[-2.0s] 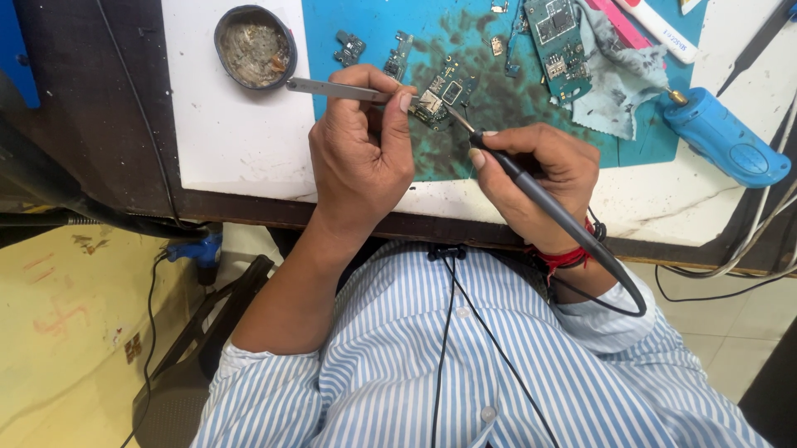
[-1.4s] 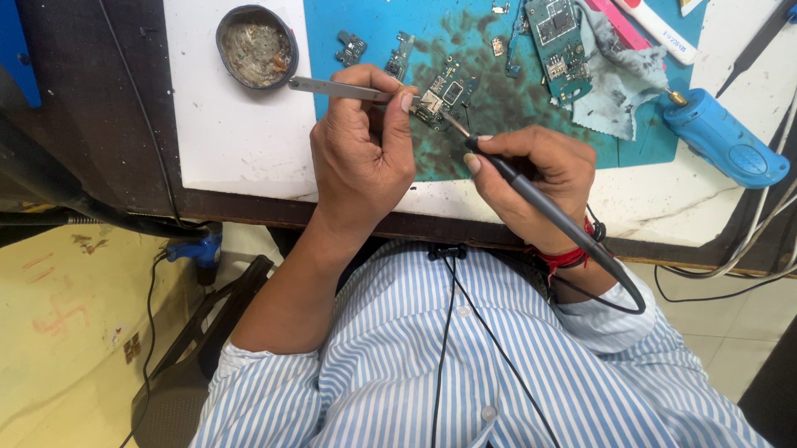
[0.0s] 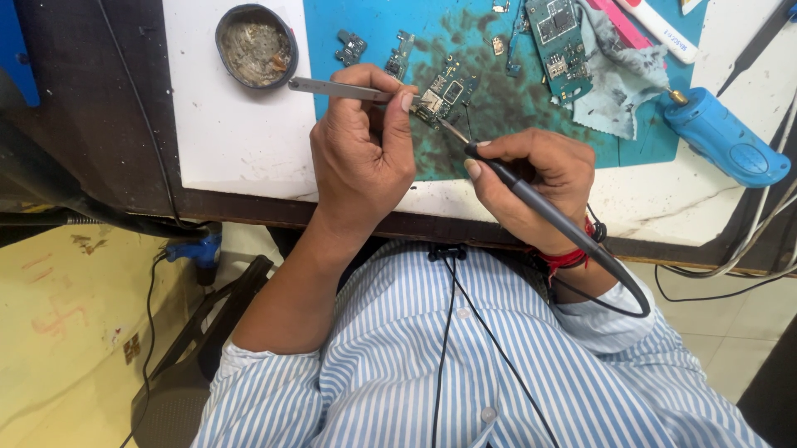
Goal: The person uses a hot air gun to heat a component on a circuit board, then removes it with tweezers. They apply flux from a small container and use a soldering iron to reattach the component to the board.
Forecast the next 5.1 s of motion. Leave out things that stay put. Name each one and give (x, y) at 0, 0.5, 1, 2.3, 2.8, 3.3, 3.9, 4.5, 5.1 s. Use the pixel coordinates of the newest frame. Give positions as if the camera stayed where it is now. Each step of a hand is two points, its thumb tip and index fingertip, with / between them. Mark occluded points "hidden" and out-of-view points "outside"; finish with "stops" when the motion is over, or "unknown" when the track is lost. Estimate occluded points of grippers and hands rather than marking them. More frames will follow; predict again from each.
black soldering iron: (522, 190) (522, 191) (524, 191) (527, 190) (526, 192) (523, 189) (526, 191) (530, 189) (539, 183)
right hand: (474, 162)/(485, 146) (475, 164)/(486, 149) (476, 164)/(487, 149) (480, 161)/(491, 148) (479, 163)/(490, 148) (475, 162)/(486, 146) (479, 161)/(491, 147) (482, 157)/(494, 145) (494, 147)/(507, 138)

